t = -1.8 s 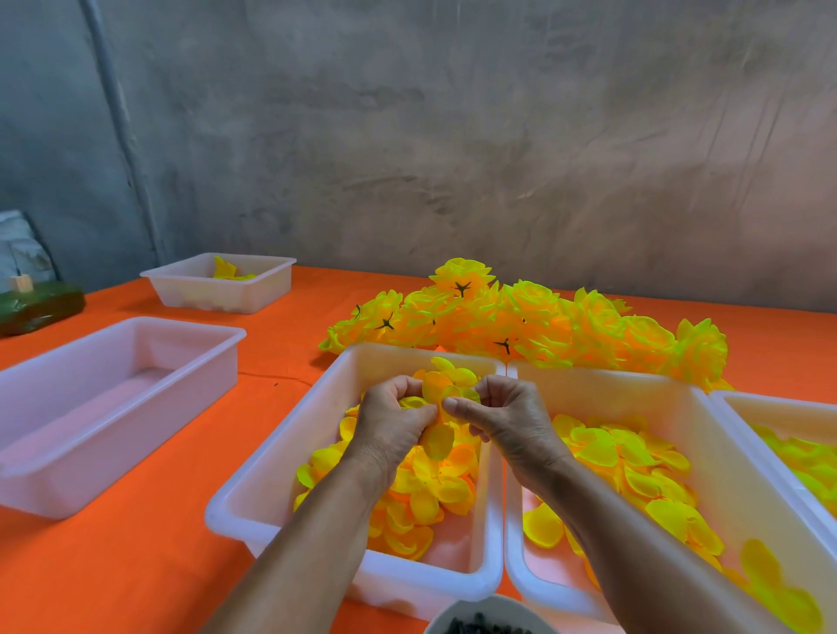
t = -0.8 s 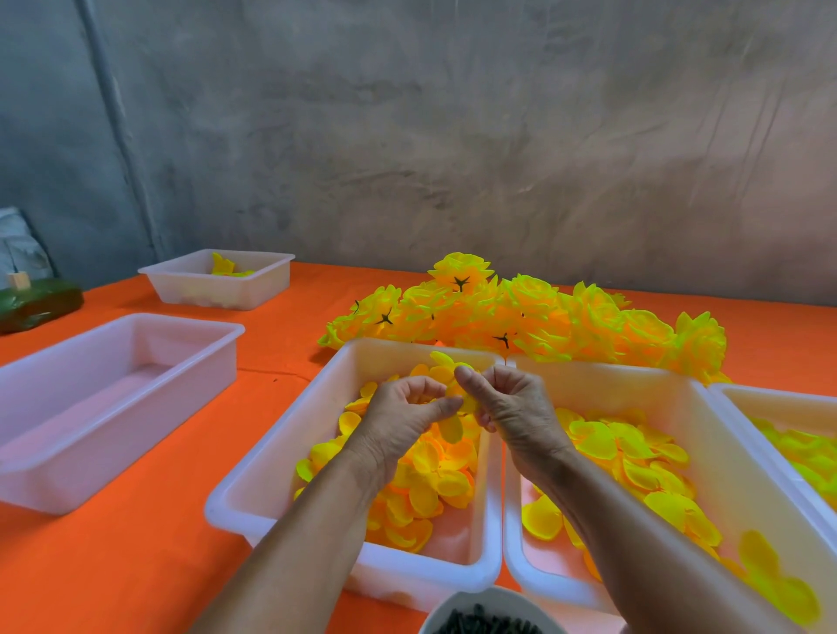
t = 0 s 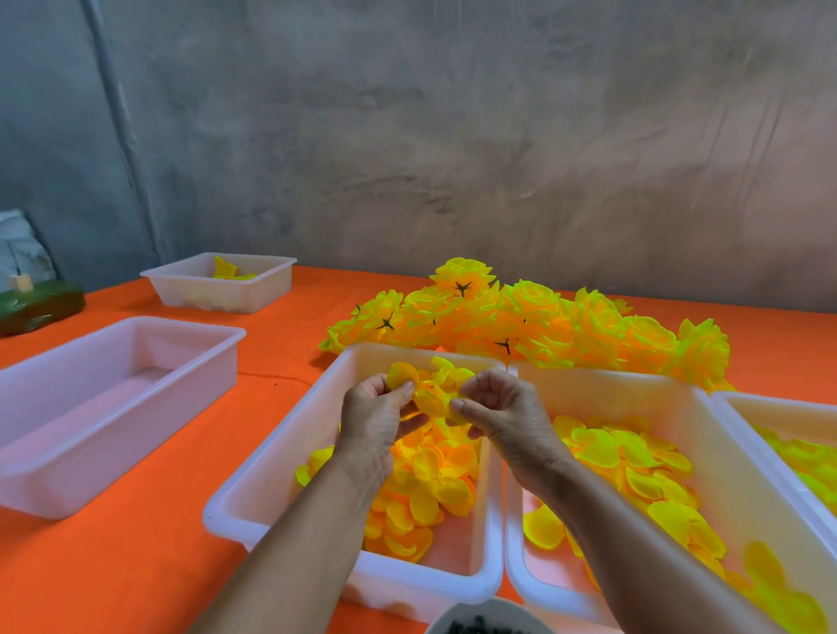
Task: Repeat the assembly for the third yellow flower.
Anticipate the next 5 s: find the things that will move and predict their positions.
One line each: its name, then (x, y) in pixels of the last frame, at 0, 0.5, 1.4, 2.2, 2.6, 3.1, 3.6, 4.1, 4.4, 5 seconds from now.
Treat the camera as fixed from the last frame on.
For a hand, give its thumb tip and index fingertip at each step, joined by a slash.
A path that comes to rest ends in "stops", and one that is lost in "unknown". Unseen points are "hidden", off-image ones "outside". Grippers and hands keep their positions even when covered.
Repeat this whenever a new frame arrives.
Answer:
small yellow four-lobed petal piece: (426, 390) (444, 386) (424, 386) (398, 383) (397, 376) (406, 379) (422, 404) (455, 447) stops
small yellow four-lobed petal piece: (433, 393) (449, 393) (439, 387) (451, 398) (425, 428) (421, 497) stops
left hand: (414, 380)/(422, 378) (450, 392)/(443, 395) (416, 395)/(415, 387) (388, 376)/(398, 375) (382, 373)/(391, 370) (387, 379)/(399, 372) (398, 405)/(395, 392) (424, 414)/(399, 395) (438, 402)/(418, 378) (555, 398)/(549, 389)
right hand: (446, 404)/(459, 395) (454, 403)/(455, 395) (457, 393)/(467, 398) (452, 396)/(461, 400) (435, 427)/(427, 420) (415, 460)/(434, 465) (417, 458)/(425, 455) (599, 423)/(608, 427) (613, 454)/(616, 449) (598, 513)/(566, 486)

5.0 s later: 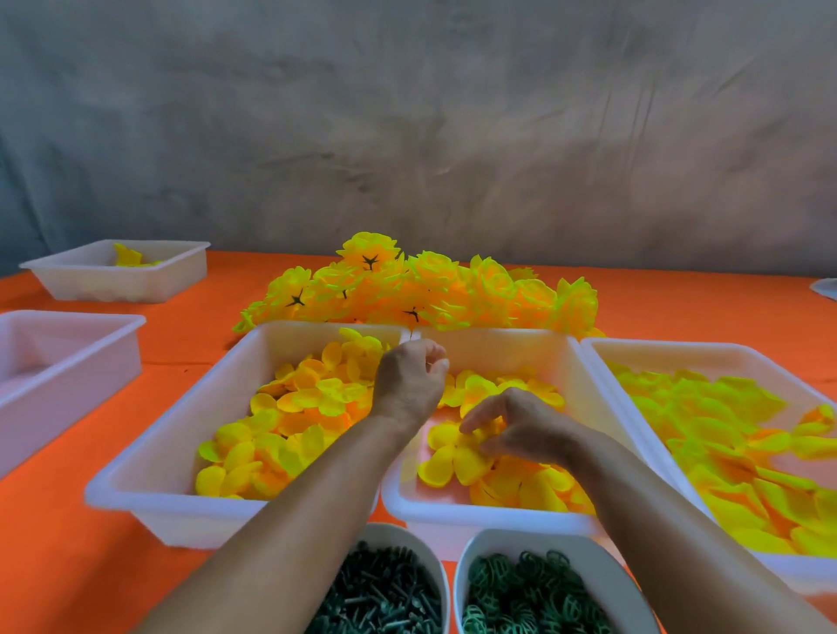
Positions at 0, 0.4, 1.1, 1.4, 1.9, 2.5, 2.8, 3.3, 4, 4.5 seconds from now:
medium yellow four-lobed petal piece: (455, 452) (457, 448) (466, 374) (465, 374) (464, 371) (458, 373) (457, 375) (466, 390) (467, 380) (473, 373)
medium yellow four-lobed petal piece: (455, 452) (457, 448) (466, 374) (465, 374) (464, 371) (458, 373) (457, 375) (466, 390) (467, 380) (473, 373)
left hand: (441, 352)/(439, 346) (442, 354)/(443, 361) (442, 366)/(448, 357) (446, 365)/(445, 354) (462, 376)/(453, 351) (454, 363)/(454, 353) (451, 363)/(452, 362) (461, 367)/(474, 363) (464, 359)/(462, 351) (473, 377)/(461, 329)
right hand: (480, 447)/(456, 428) (480, 454)/(444, 432) (479, 360)/(479, 363) (484, 374)/(483, 365) (481, 365)/(480, 364) (487, 351)/(487, 365) (483, 360)/(479, 358) (488, 364)/(496, 364) (481, 376)/(485, 364) (482, 372)/(498, 366)

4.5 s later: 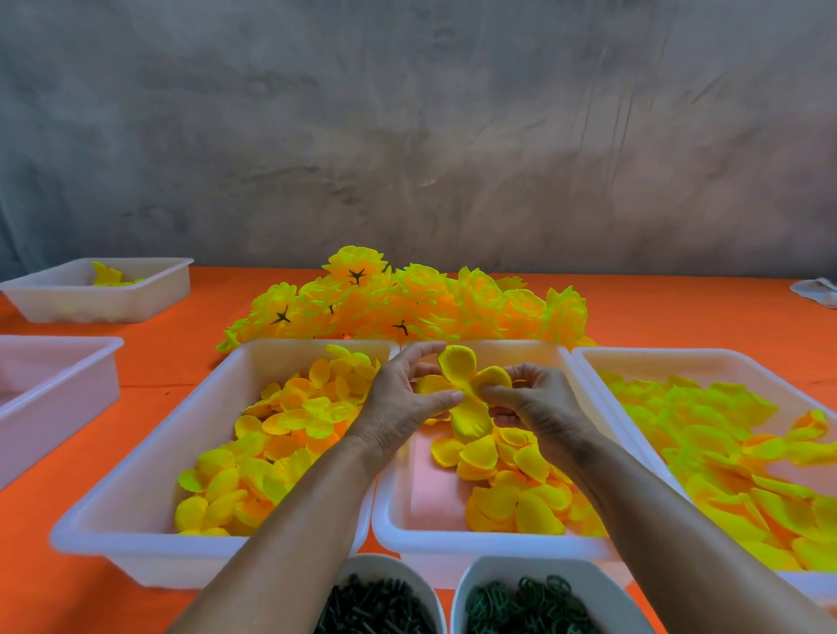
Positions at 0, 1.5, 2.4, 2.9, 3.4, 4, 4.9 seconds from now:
medium yellow four-lobed petal piece: (464, 390) (457, 390) (491, 361) (469, 379) (454, 375) (443, 378) (440, 384)
medium yellow four-lobed petal piece: (464, 390) (459, 390) (491, 361) (473, 378) (456, 375) (487, 389) (517, 354)
left hand: (465, 393)/(450, 344) (456, 387)/(447, 365) (451, 370)/(431, 341) (467, 385)/(462, 362) (476, 393)/(458, 366) (424, 384)/(423, 373) (437, 384)/(425, 376)
right hand: (474, 388)/(489, 381) (473, 378)/(472, 370) (515, 350)/(517, 348) (486, 356)/(478, 361) (472, 369)/(456, 357) (507, 403)/(509, 409) (494, 371)/(508, 357)

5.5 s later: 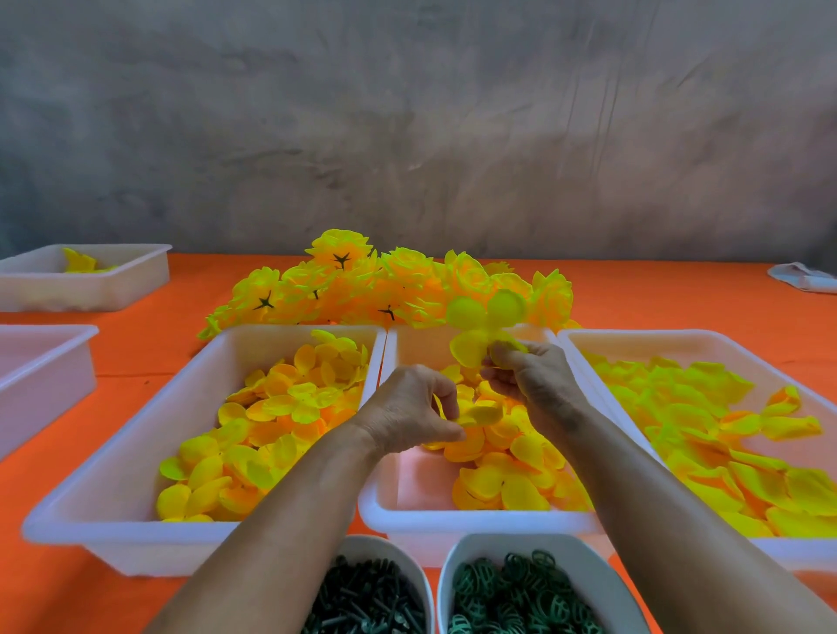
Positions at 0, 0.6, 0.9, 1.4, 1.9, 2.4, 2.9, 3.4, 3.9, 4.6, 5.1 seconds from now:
medium yellow four-lobed petal piece: (464, 413) (445, 379) (432, 362) (430, 369) (435, 366) (440, 365) (433, 350) (420, 337) (441, 450) (457, 486) (457, 486)
medium yellow four-lobed petal piece: (487, 328) (503, 345) (488, 361) (498, 385) (472, 361) (500, 347) (490, 379) (462, 424) (489, 375) (441, 392) (427, 376)
left hand: (463, 432)/(455, 420) (444, 378)/(427, 379) (436, 369)/(420, 370) (449, 379)/(423, 379) (437, 368)/(420, 370) (430, 363)/(420, 359) (398, 340)/(399, 337) (426, 355)/(411, 357) (466, 418)/(448, 414) (417, 371)/(408, 336) (402, 364)/(386, 334)
right hand: (487, 346)/(483, 352) (501, 341)/(507, 362) (491, 360)/(497, 371) (475, 358)/(499, 376) (478, 368)/(482, 373) (503, 350)/(509, 359) (502, 386)/(500, 391) (490, 409)/(493, 415) (514, 373)/(503, 365) (463, 358)/(455, 366) (439, 433)/(451, 432)

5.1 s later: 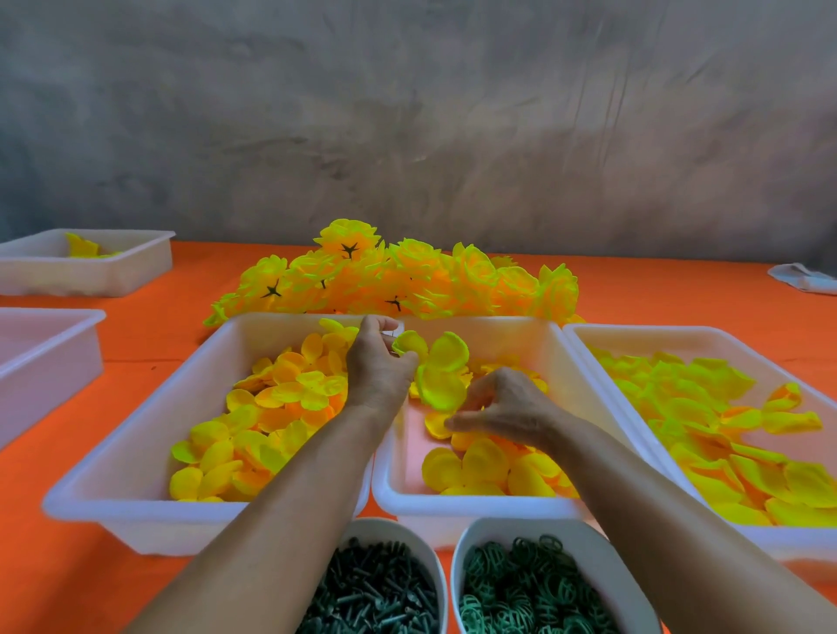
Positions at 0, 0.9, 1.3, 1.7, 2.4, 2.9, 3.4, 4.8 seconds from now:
medium yellow four-lobed petal piece: (435, 366) (457, 377) (434, 353) (420, 348) (434, 347) (435, 344) (447, 363) (437, 358)
left hand: (411, 353)/(396, 324) (455, 360)/(445, 341) (423, 339)/(410, 343) (409, 317)/(398, 346) (426, 310)/(411, 335) (417, 333)/(411, 333) (441, 329)/(420, 313) (405, 330)/(402, 333)
right hand: (447, 422)/(458, 422) (460, 355)/(455, 357) (469, 390)/(466, 375) (455, 335)/(444, 356) (444, 342)/(450, 354) (449, 342)/(447, 347) (451, 340)/(477, 362) (459, 317)/(444, 336)

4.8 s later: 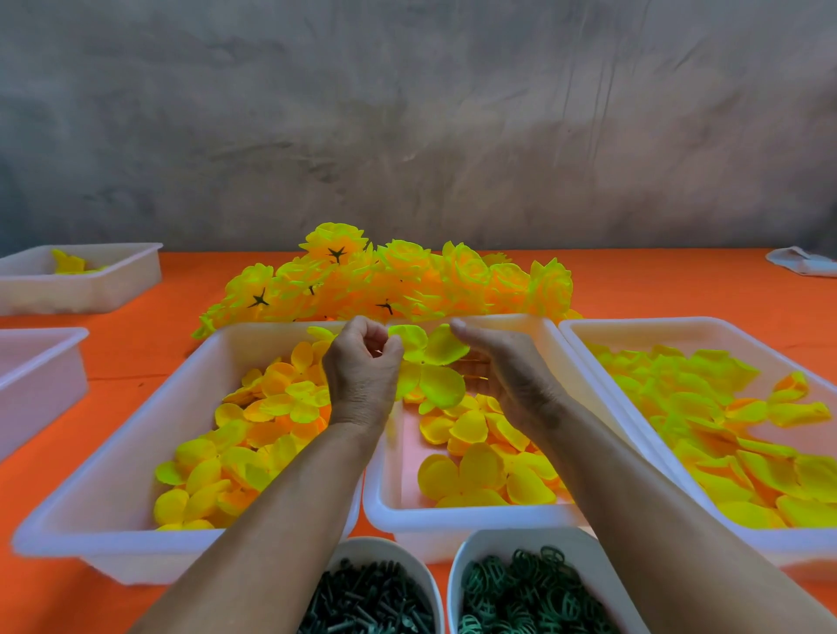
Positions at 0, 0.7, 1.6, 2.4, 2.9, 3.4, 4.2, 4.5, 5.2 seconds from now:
medium yellow four-lobed petal piece: (428, 363) (440, 364) (439, 334) (449, 331) (435, 367) (437, 371) (449, 318) (456, 329) (409, 328)
left hand: (394, 335)/(390, 339) (426, 334)/(420, 340) (407, 330)/(396, 364) (417, 337)/(423, 339) (419, 337)/(416, 344) (430, 352)/(416, 355) (433, 335)/(429, 332) (438, 340)/(431, 349) (370, 338)/(385, 307)
right hand: (448, 319)/(434, 340) (446, 333)/(455, 353) (460, 311)/(454, 345) (461, 341)/(464, 351) (454, 363)/(462, 360) (447, 325)/(451, 356) (437, 348)/(443, 357) (431, 355)/(446, 366) (461, 380)/(437, 362)

